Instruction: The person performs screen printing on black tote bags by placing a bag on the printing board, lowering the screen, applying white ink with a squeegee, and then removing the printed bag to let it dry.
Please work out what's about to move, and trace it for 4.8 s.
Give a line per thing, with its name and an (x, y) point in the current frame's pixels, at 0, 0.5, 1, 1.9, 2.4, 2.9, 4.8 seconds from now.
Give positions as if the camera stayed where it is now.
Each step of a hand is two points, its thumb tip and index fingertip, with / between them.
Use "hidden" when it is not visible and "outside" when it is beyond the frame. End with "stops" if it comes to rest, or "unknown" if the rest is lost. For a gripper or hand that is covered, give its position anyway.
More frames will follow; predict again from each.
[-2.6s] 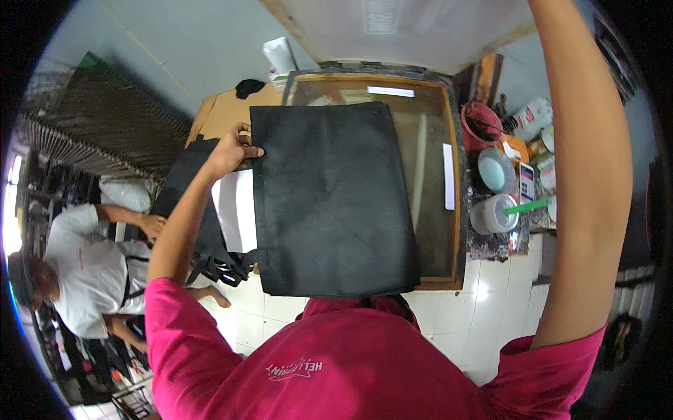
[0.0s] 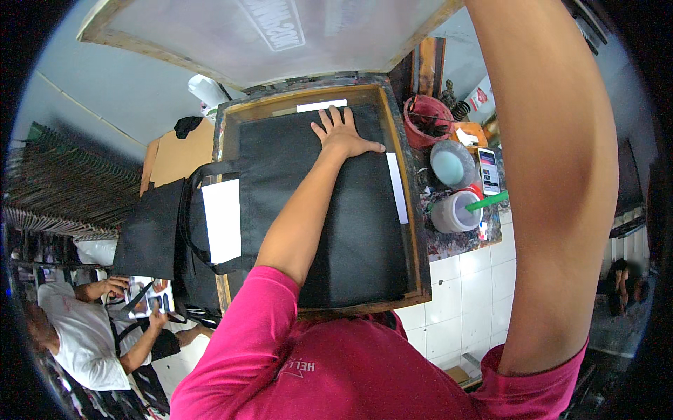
red-framed printing screen: hidden hidden (284, 72) (330, 179) (325, 180) (327, 185) (327, 185)
wooden squeegee: hidden hidden hidden (303, 267) (297, 119) (296, 120) (313, 266)
black tote bag: (324, 208) (322, 210) (306, 304) stops
left hand: (383, 153)/(344, 109) (364, 128)/(347, 102) (277, 163)/(295, 130) (287, 302)/(300, 290) (285, 304)/(303, 295) (246, 121)/(234, 99) (296, 288)/(258, 252)

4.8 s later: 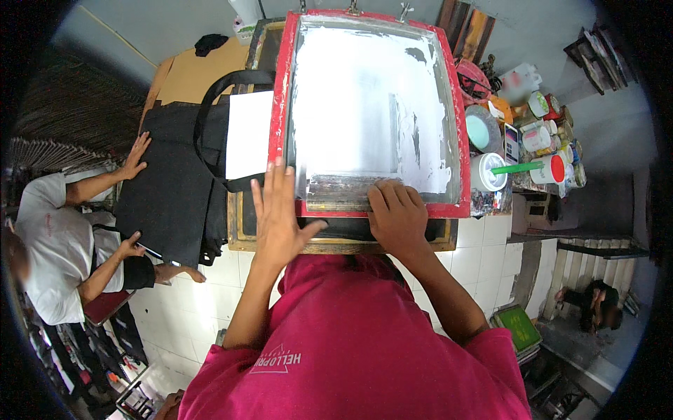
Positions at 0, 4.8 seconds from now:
left hand: (323, 216)/(294, 166) (423, 101)/(395, 57)

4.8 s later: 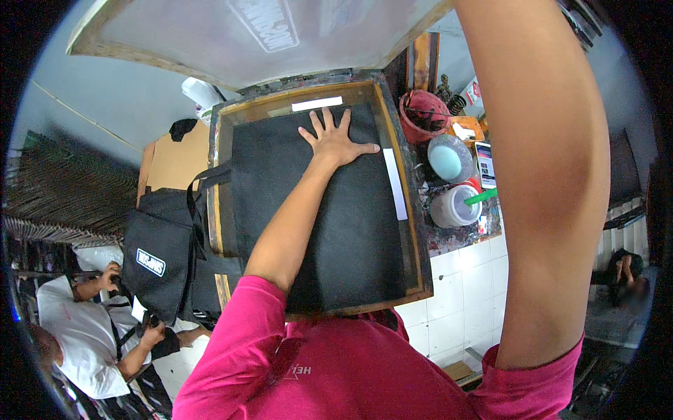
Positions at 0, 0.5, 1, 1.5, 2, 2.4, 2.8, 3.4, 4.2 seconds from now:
red-framed printing screen: hidden hidden (279, 52) (325, 180) (327, 179) (328, 179) (322, 180) stops
wooden squeegee: hidden hidden hidden (303, 252) (299, 265) (290, 122) (284, 122) (290, 169) (311, 267)
black tote bag: (319, 208) (318, 243) (317, 300) stops

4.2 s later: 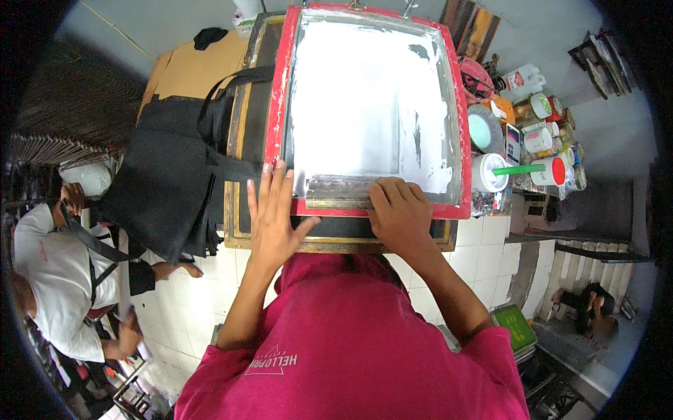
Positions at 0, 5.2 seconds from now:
left hand: (317, 219)/(291, 171) (427, 100)/(401, 50)

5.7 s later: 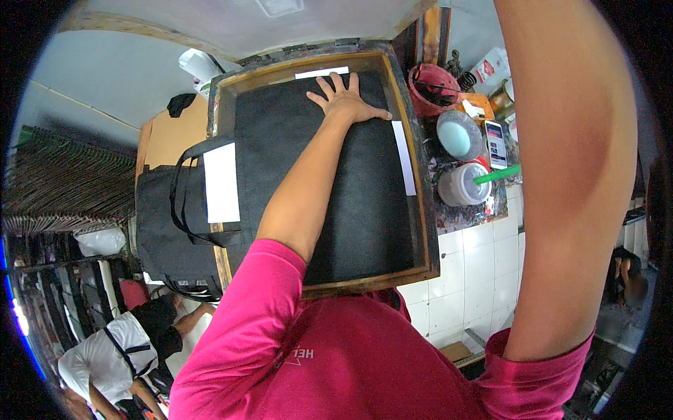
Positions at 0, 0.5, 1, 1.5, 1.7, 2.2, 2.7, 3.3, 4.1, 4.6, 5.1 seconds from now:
red-framed printing screen: hidden (292, 32) (331, 153) (332, 152) (330, 153) stops
wooden squeegee: hidden hidden (314, 239) (313, 244) (304, 205) (297, 90) (313, 69) (368, 170) (338, 96) (304, 95) (291, 88)
black tote bag: (324, 181) (329, 275) stops
left hand: (391, 121)/(351, 75) (273, 93)/(294, 72) (299, 273)/(313, 267) (299, 275)/(322, 268) (300, 276)/(324, 273) (268, 270)/(289, 270) (238, 240)/(241, 233) (258, 238)/(253, 216) (258, 235)/(253, 214) (230, 222)/(225, 198) (276, 98)/(273, 84)

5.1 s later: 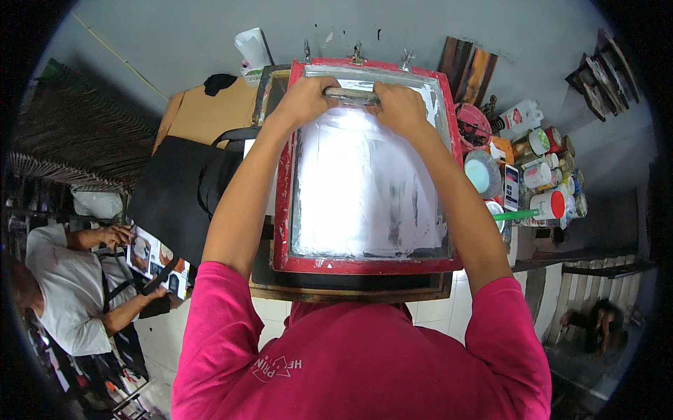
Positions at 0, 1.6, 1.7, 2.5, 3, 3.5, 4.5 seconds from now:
red-framed printing screen: (368, 166) (368, 166) (372, 168) (400, 19) (396, 4) outside outside
wooden squeegee: (351, 98) (352, 254) (353, 256) hidden hidden hidden hidden
black tote bag: (355, 281) (355, 281) (355, 281) (331, 194) (210, 207) (163, 257) (163, 257)
left hand: (338, 103)/(336, 89) (317, 271)/(288, 232) (316, 272)/(282, 236) (265, 223)/(239, 214) (146, 227)/(130, 226) (379, 126)/(358, 65) (459, 65)/(442, 7)
right hand: (370, 112)/(382, 98) (375, 266)/(376, 252) (378, 267)/(378, 252) outside unknown

